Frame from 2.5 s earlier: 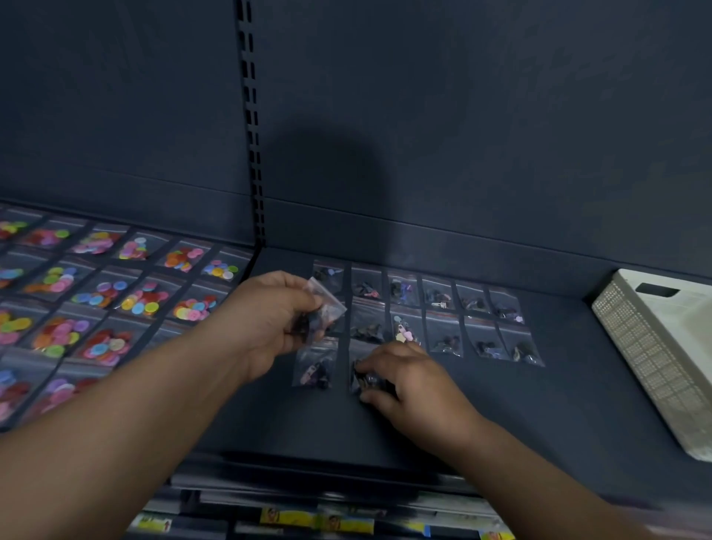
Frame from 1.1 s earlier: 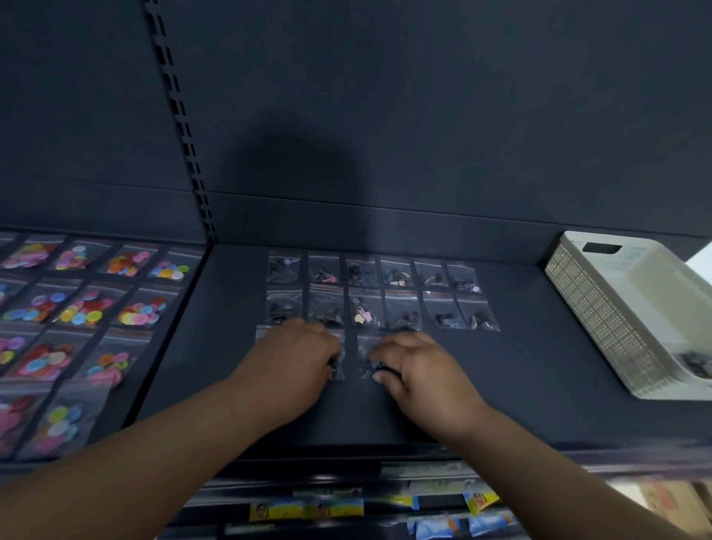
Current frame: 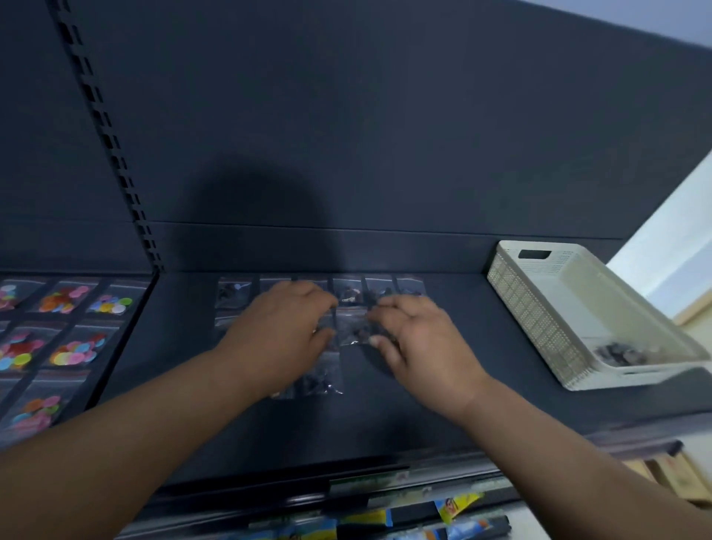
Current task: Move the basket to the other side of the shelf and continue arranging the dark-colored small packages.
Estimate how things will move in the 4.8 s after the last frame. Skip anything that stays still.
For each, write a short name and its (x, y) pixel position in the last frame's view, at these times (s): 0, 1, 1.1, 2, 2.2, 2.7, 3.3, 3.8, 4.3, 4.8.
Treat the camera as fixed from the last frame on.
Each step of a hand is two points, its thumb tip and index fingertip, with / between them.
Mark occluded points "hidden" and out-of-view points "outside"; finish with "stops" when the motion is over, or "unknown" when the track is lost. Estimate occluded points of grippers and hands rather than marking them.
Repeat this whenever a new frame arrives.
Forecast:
small clear bag of dark metal parts: hidden hidden hidden (615, 276) (576, 269) (448, 293) (388, 344) (374, 373) (370, 372) (381, 377)
small clear bag of dark and gold metal parts: hidden hidden hidden (587, 259) (546, 248) (418, 265) (331, 293) (329, 310) (337, 317) (407, 330)
left hand: (339, 324)/(342, 298) (587, 326)/(560, 281) (589, 326)/(559, 279) (576, 276)/(588, 274) (535, 264)/(548, 259) (414, 282)/(424, 278) (328, 311)/(332, 308) (328, 324)/(328, 318) (339, 335)/(340, 326) (397, 338)/(388, 324)
right hand: (376, 340)/(372, 322) (601, 360)/(573, 337) (595, 353)/(581, 344) (592, 257)/(584, 248) (554, 255)/(544, 251) (427, 293)/(436, 288) (392, 355)/(392, 338) (390, 394)/(375, 388) (373, 381)/(360, 372) (406, 339)/(404, 324)

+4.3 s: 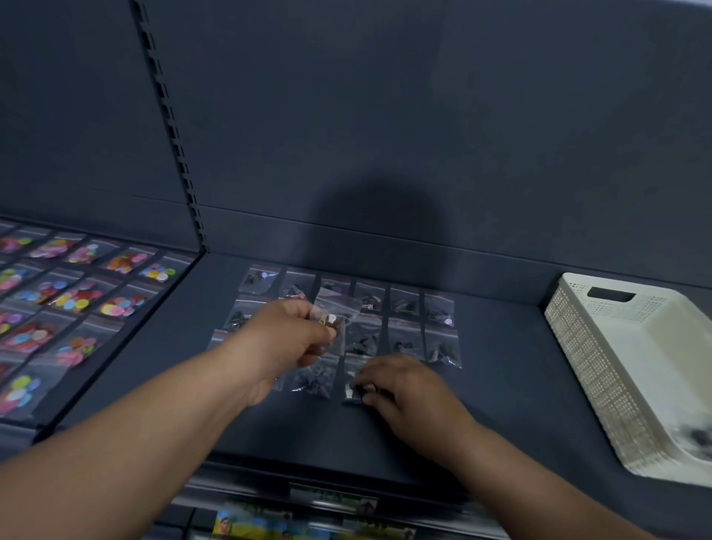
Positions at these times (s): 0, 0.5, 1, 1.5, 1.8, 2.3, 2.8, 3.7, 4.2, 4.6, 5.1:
small clear bag of dark metal parts: (356, 382) (365, 390) (373, 386) (374, 387) (374, 386) hidden hidden hidden hidden hidden (361, 385)
small clear bag of dark and gold metal parts: (330, 317) (403, 346) (407, 388) (401, 389) (399, 388) (406, 388) stops
small clear bag of dark metal parts: hidden hidden hidden hidden hidden hidden hidden (706, 393) (678, 348) (550, 337) (466, 388)
small clear bag of dark metal parts: hidden hidden hidden hidden hidden hidden hidden (648, 364) (610, 304) (496, 299) (406, 316)
left hand: (331, 336)/(335, 327) (392, 352)/(385, 336) (380, 382)/(378, 375) (380, 387)/(381, 376) (379, 388)/(381, 375) (397, 365)/(400, 345) (596, 353)/(588, 320) (643, 358)/(616, 331) (615, 334)/(627, 317) (515, 323)/(508, 307) (414, 318)/(411, 316)
right hand: (363, 393)/(352, 381) (404, 356)/(405, 340) (414, 403)/(406, 386) (401, 391)/(396, 387) (399, 392)/(394, 386) (430, 365)/(423, 356) (633, 352)/(630, 321) (666, 378)/(669, 374) (631, 325)/(634, 316) (531, 349)/(536, 340) (472, 391)/(481, 392)

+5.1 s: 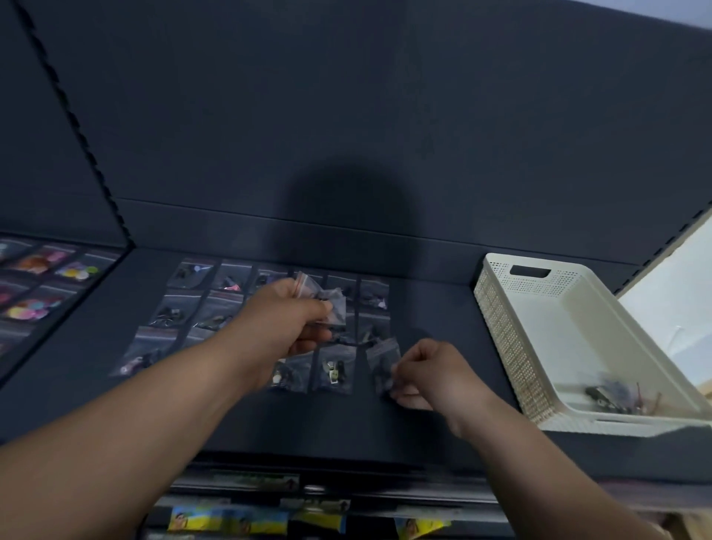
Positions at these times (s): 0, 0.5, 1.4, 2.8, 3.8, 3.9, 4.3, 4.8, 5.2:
small clear bag of dark metal parts: (384, 365) (369, 374) hidden (373, 374) stops
small clear bag of dark metal parts: (322, 301) (286, 313) (211, 350) (109, 403) (85, 412) (96, 412) (103, 427) (88, 431) hidden
left hand: (330, 303)/(325, 300) (298, 313)/(289, 315) (235, 348)/(228, 341) (101, 380)/(99, 375) (103, 374)/(116, 352) (125, 372)/(135, 355) (154, 378)/(170, 343) (182, 351)/(191, 307) (367, 323)/(374, 262)
right hand: (394, 367)/(401, 368) (366, 381)/(360, 361) (235, 344)/(236, 343) (166, 396)/(150, 396) (145, 398)/(155, 372) (161, 392)/(171, 353) (167, 395)/(174, 350) (217, 378)/(232, 341) (405, 335)/(410, 287)

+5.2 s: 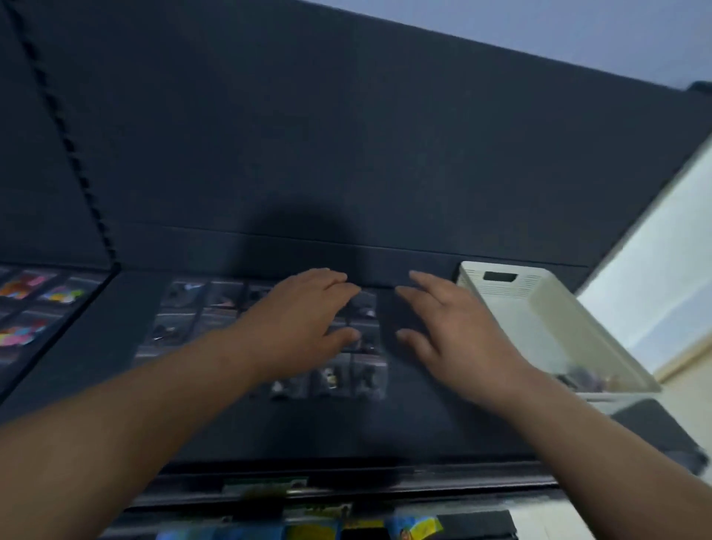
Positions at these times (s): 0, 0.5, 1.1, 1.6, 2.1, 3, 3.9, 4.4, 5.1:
small clear bag of dark and silver metal parts: hidden hidden hidden hidden hidden (539, 281) (316, 327) (241, 333) (178, 430)
small clear bag of dark and pink metal parts: hidden hidden hidden hidden hidden (519, 291) (282, 371) (218, 376) (92, 396)
left hand: (367, 325)/(369, 271) (540, 353)/(524, 301) (559, 361)/(529, 310) (559, 362)/(525, 310) (558, 362)/(524, 311) (550, 300)/(548, 289) (312, 333)/(305, 337) (238, 341)/(229, 349) (133, 349)/(126, 361)
right hand: (402, 334)/(402, 292) (566, 367)/(544, 325) (567, 364)/(553, 348) (562, 368)/(565, 372) (549, 389)/(525, 358) (528, 281)/(513, 286) (324, 308)/(317, 309) (251, 341)/(253, 323) (204, 407)/(206, 386)

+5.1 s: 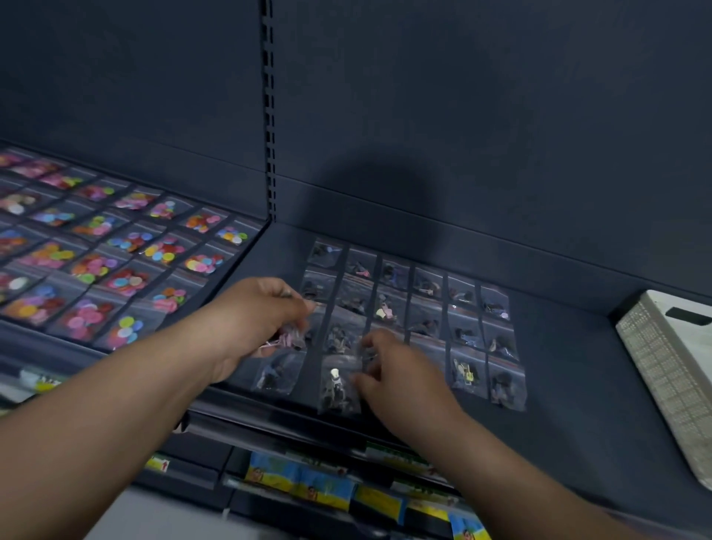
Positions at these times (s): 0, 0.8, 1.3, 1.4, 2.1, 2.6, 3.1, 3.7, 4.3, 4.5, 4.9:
small clear bag of dark and silver metal parts: (339, 386) (326, 386) stops
small clear bag of dark and pink metal parts: (284, 337) (285, 338) (318, 337) (332, 337) (385, 331) (401, 343) (388, 399) (373, 399) stops
small clear bag of dark metal parts: hidden hidden hidden hidden hidden hidden (337, 353) (347, 337) (401, 346) (410, 346) (427, 379)
left hand: (317, 303)/(311, 313) (316, 299)/(308, 309) (333, 296)/(329, 306) (349, 300)/(345, 313) (368, 333)/(371, 325) (401, 358)/(390, 337) (354, 340)/(365, 327) (348, 332)/(370, 323) (396, 327)/(387, 331) (396, 320)/(392, 331) (433, 336)/(433, 340)
right hand: (359, 371)/(360, 351) (341, 392)/(312, 382) (353, 339)/(339, 338) (350, 332)/(343, 332) (383, 346)/(382, 334) (401, 335)/(414, 339) (405, 389)/(407, 377) (373, 403)/(368, 384) (415, 331)/(424, 338) (427, 336)/(441, 341) (439, 376)/(447, 367)

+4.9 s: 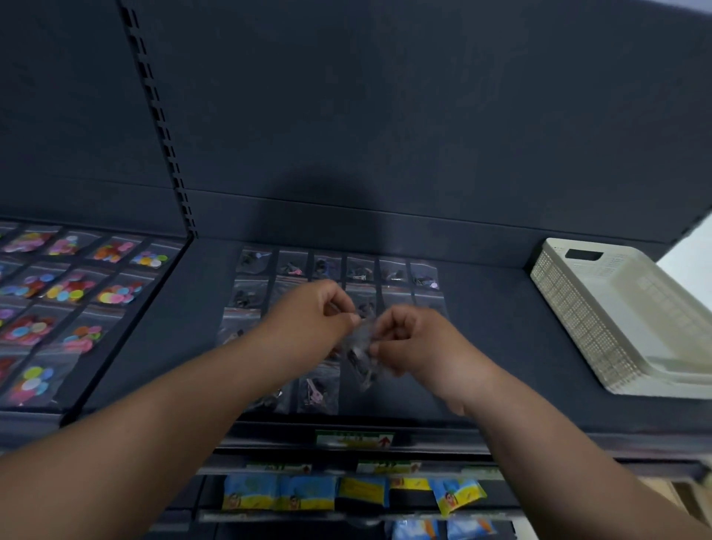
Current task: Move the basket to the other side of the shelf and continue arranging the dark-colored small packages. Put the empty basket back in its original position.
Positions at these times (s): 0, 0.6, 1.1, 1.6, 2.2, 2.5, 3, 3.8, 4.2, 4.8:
white woven plastic basket: (625, 317) (625, 317) (625, 317) (625, 317) (625, 317) (625, 317) (625, 317) (648, 327) outside outside
small clear bag of dark and pink metal parts: (318, 390) (333, 391) (333, 391) (323, 392) (323, 392) hidden hidden hidden hidden hidden
small clear bag of dark metal parts: (359, 356) (368, 392) (365, 394) (368, 393) (368, 393) (368, 393) hidden hidden hidden hidden
left hand: (357, 315)/(355, 318) (313, 382)/(330, 377) (324, 385)/(334, 377) (342, 351)/(340, 314) (431, 299)/(427, 266) (550, 281)/(540, 248) (631, 276)/(610, 247) (624, 250)/(606, 235) outside/(699, 275) outside
right hand: (370, 351)/(374, 340) (371, 389)/(362, 379) (365, 396)/(353, 385) (387, 359)/(381, 324) (481, 321)/(484, 292) (630, 321)/(638, 300) (694, 339)/(652, 359) outside outside outside

